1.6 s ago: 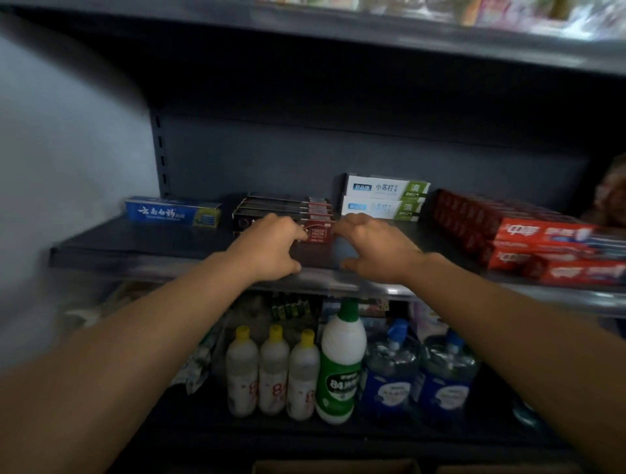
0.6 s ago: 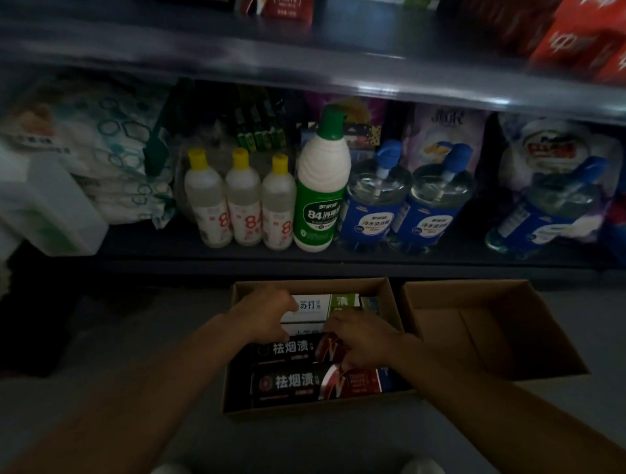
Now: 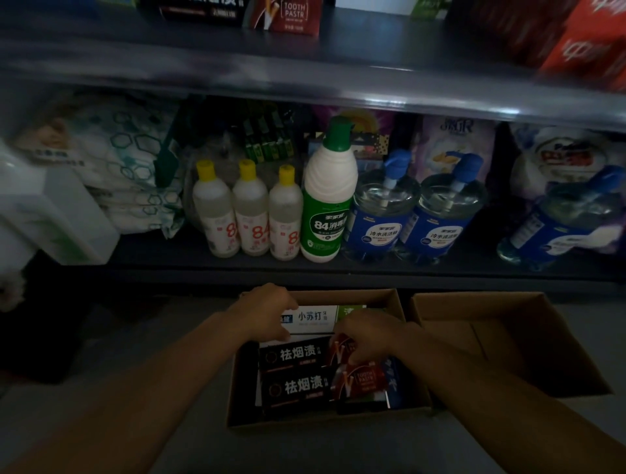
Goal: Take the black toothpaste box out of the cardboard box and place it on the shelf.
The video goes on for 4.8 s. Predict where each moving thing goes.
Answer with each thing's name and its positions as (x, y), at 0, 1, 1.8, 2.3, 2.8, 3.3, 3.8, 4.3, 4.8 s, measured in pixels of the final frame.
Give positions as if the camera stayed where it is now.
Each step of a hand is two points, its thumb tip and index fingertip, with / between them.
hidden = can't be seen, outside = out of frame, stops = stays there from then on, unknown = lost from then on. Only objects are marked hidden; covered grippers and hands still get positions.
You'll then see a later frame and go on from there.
black toothpaste box: (311, 352) (347, 157) outside (262, 11) (263, 4) outside stops
black toothpaste box: (323, 385) (323, 385) (323, 385) (323, 385) (323, 385) (323, 385) (323, 385) (320, 385) (322, 285)
left hand: (292, 337)/(299, 310) (280, 148)/(279, 108) outside (196, 3)/outside outside (277, 183)/(286, 162) (302, 370)/(308, 332) (297, 378)/(303, 337) (284, 289)/(284, 257)
right hand: (347, 362)/(339, 338) (418, 183)/(409, 133) (336, 12)/outside (319, 20)/outside (324, 5)/outside (333, 189)/(319, 135) (360, 384)/(341, 338) (354, 387)/(342, 358) (360, 295)/(354, 261)

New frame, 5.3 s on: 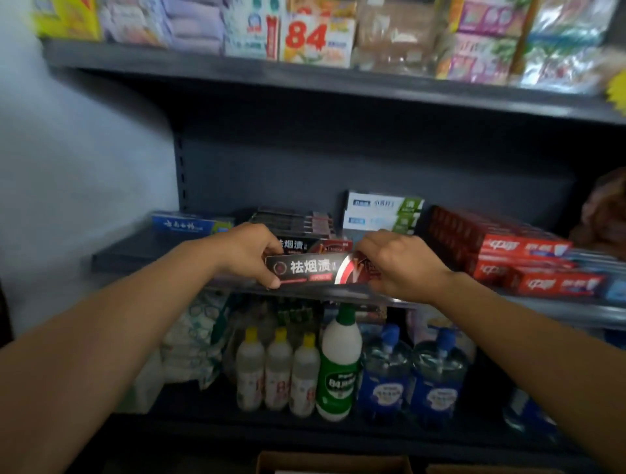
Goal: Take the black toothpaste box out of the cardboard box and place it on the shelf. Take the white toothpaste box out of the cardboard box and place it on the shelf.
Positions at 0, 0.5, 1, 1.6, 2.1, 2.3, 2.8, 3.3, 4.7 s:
black toothpaste box: (321, 269) (283, 240) (275, 251) (285, 255) stops
white and green toothpaste box: outside outside outside outside outside outside outside outside (435, 235)
left hand: (276, 288)/(284, 262) (250, 245)/(255, 220) (241, 254)/(247, 233) (263, 252)/(263, 219) (328, 447)/(335, 414) outside outside outside (399, 248)/(396, 231)
right hand: (371, 281)/(366, 255) (328, 254)/(324, 222) (320, 247)/(316, 239) (325, 261)/(321, 239) (363, 452)/(351, 420) outside outside outside (504, 255)/(493, 215)

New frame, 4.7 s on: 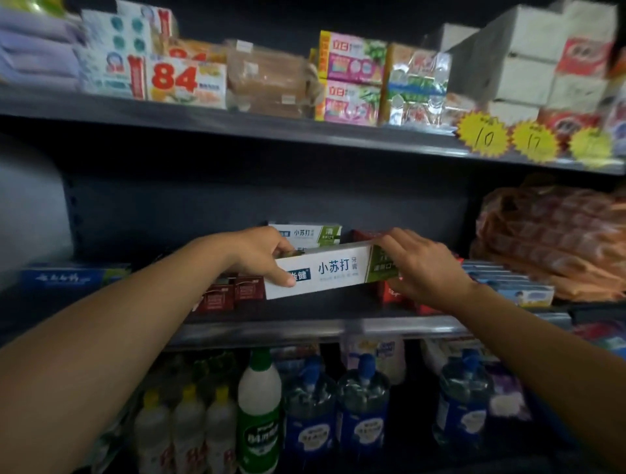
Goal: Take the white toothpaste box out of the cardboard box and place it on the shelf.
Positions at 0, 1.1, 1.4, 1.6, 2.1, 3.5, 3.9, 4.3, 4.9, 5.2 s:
white and green toothpaste box: (331, 269) (313, 269) (309, 260) (309, 258) (304, 254) stops
white and green toothpaste box: outside outside outside outside outside outside outside outside outside (284, 420)
left hand: (292, 287)/(294, 268) (288, 271)/(284, 259) (278, 255)/(277, 248) (272, 242)/(276, 242) (271, 247)/(273, 244) outside outside outside outside (247, 425)/(249, 371)
right hand: (394, 283)/(378, 246) (342, 265)/(332, 248) (339, 253)/(332, 245) (338, 249)/(331, 242) (333, 249)/(326, 241) outside outside outside outside/(300, 467) (365, 440)/(344, 393)

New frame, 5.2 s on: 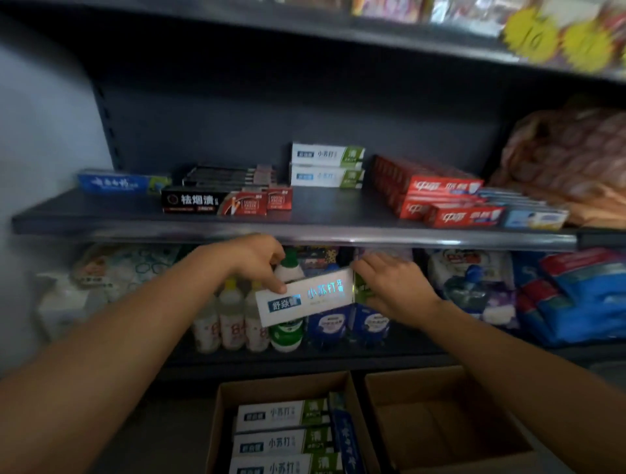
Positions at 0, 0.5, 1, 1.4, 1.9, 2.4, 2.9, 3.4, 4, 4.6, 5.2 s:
white and green toothpaste box: (313, 295) (341, 224) (353, 196) (339, 191) (332, 181) stops
left hand: (286, 291)/(284, 258) (302, 227)/(304, 210) (324, 193)/(321, 171) (313, 191)/(310, 182) (301, 175)/(302, 174) (297, 173)/(298, 171) (319, 170)/(314, 159) (312, 231)/(310, 213) (280, 400)/(281, 386) (271, 449)/(278, 425) (264, 439)/(268, 420)
right hand: (379, 312)/(363, 278) (391, 242)/(385, 204) (392, 198)/(386, 181) (372, 193)/(366, 179) (362, 179)/(356, 172) (360, 177)/(354, 171) (357, 176)/(350, 164) (351, 226)/(340, 203) (315, 406)/(308, 384) (314, 473)/(298, 437) (316, 458)/(303, 430)

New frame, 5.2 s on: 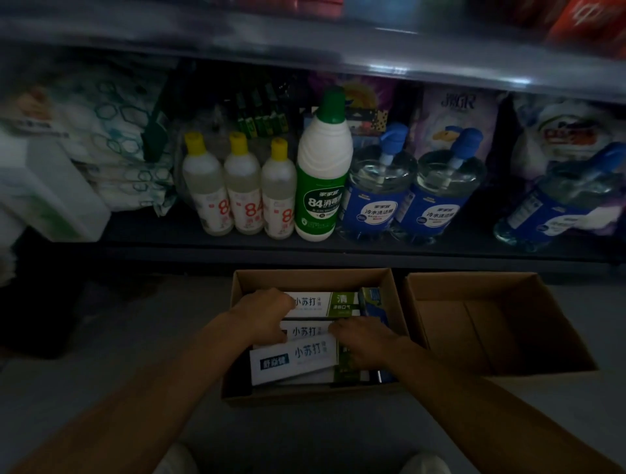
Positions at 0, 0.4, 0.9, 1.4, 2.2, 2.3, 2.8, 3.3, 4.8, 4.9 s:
white and green toothpaste box: (308, 356) (331, 306) (502, 84) outside outside outside outside outside stops
left hand: (288, 338)/(292, 317) (292, 299)/(290, 277) (401, 109)/(386, 36) outside outside outside outside outside (311, 299)/(315, 286) (307, 306)/(309, 295)
right hand: (345, 357)/(331, 328) (384, 311)/(368, 277) (589, 149)/(587, 65) outside outside outside outside outside (351, 314)/(340, 300) (344, 326)/(333, 311)

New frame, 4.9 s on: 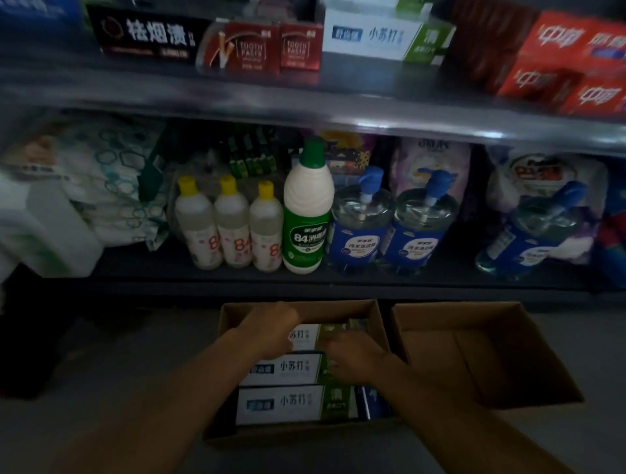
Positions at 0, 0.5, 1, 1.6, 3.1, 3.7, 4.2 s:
white and green toothpaste box: (291, 369) (290, 368) (293, 368) (328, 277) (403, 57) (390, 47) (392, 44)
left hand: (292, 341)/(295, 329) (281, 355)/(286, 337) (275, 351)/(279, 334) (285, 254)/(270, 234) (361, 48)/(351, 42) (351, 36)/(343, 20) (362, 35)/(354, 16)
right hand: (330, 361)/(320, 345) (327, 378)/(315, 347) (326, 378)/(316, 346) (402, 297)/(384, 250) (453, 58)/(446, 31) (435, 46)/(430, 21) (437, 44)/(431, 12)

